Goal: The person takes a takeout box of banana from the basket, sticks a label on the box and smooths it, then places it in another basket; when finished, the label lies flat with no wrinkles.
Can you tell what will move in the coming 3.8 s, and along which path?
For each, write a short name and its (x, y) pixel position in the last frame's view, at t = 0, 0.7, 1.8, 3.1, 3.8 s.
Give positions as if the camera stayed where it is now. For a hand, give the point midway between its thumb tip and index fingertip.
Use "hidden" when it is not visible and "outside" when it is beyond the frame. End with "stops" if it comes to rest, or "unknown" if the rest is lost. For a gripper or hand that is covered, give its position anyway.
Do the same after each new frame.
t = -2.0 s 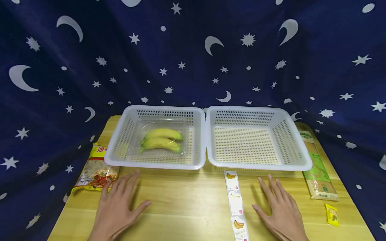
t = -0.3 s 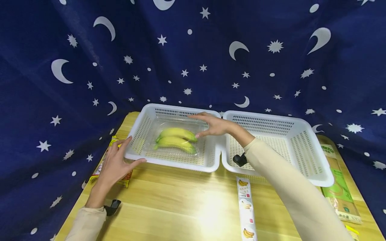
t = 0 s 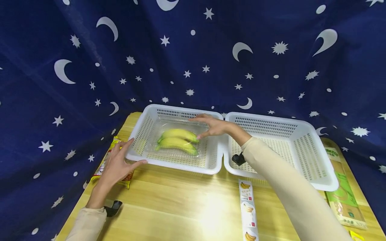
clear plastic takeout box of bananas: (177, 139) (177, 139) (177, 140) (179, 139) (193, 154)
right hand: (196, 129) (194, 133) (194, 130) (201, 126) (224, 139)

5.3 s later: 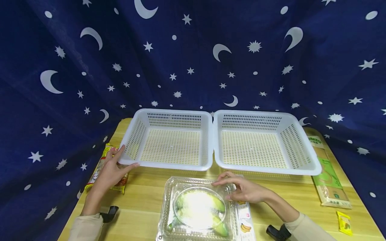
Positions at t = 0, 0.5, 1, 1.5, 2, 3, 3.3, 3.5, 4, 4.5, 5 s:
white strip of banana labels: (244, 213) (244, 213) (244, 213) (244, 213) (244, 213) (244, 213) (247, 211) (247, 212) (247, 212) (248, 211) (247, 202)
white banana sticker label: (247, 232) (247, 232) (247, 232) (247, 232) (247, 232) (247, 232) (249, 230) (251, 232) (251, 232) (252, 231) (247, 215)
left hand: (131, 156) (131, 156) (131, 156) (132, 157) (151, 168) (193, 202) (193, 202) (193, 202) (194, 202) (195, 202) (203, 201)
right hand: (225, 194) (221, 191) (220, 191) (220, 191) (221, 190) (248, 201) (248, 204) (249, 204) (255, 199) (257, 197) (255, 186)

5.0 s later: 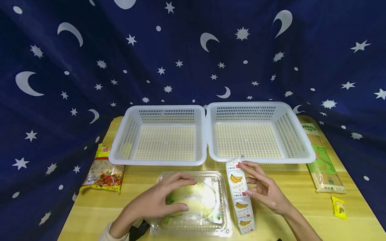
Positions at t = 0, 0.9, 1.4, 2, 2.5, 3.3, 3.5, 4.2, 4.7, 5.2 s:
white strip of banana labels: (240, 195) (218, 165) (214, 160) (213, 157) (214, 155) (216, 155) (216, 155) (217, 155) (225, 164) (240, 190)
white banana sticker label: (242, 208) (221, 180) (219, 172) (220, 168) (220, 167) (220, 166) (220, 166) (220, 168) (215, 170) (196, 175)
left hand: (196, 198) (213, 176) (209, 164) (214, 176) (216, 176) (217, 174) (217, 173) (218, 175) (211, 175) (192, 181)
right hand: (249, 179) (227, 152) (224, 164) (225, 162) (224, 161) (224, 161) (224, 161) (225, 162) (235, 172) (256, 190)

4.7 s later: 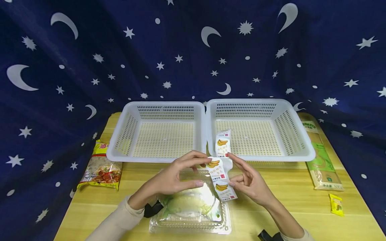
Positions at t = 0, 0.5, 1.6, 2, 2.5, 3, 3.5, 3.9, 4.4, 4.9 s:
white strip of banana labels: (226, 163) (240, 189) (238, 198) (238, 198) (234, 185) stops
white banana sticker label: (216, 169) (197, 174) (190, 188) (189, 188) (191, 196) (190, 200) stops
left hand: (212, 174) (192, 180) (185, 192) (185, 192) (187, 198) (187, 201) (189, 201) (189, 201) (188, 200) (188, 198)
right hand: (235, 171) (256, 189) (247, 212) (246, 210) (233, 204) (208, 212) (204, 213) stops

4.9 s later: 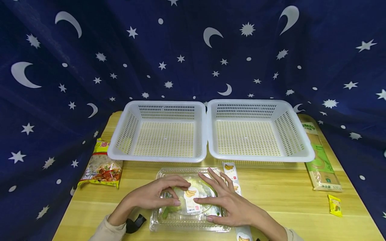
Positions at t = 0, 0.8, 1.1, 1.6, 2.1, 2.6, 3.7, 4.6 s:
right hand: (204, 212) (204, 212) (204, 212) (210, 204) (264, 158) (293, 144) (296, 146) (296, 147)

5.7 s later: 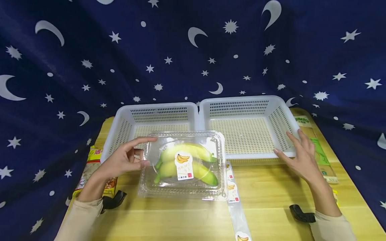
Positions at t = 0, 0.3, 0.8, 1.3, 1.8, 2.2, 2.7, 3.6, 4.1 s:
clear plastic takeout box of bananas: (184, 165) (198, 146) (222, 121) (239, 121) (243, 127) (245, 127) stops
white banana sticker label: (184, 165) (199, 146) (225, 120) (244, 118) (248, 126) stops
left hand: (154, 153) (171, 134) (200, 110) (222, 108) (230, 116) (234, 122) (232, 126) (232, 126) (224, 125)

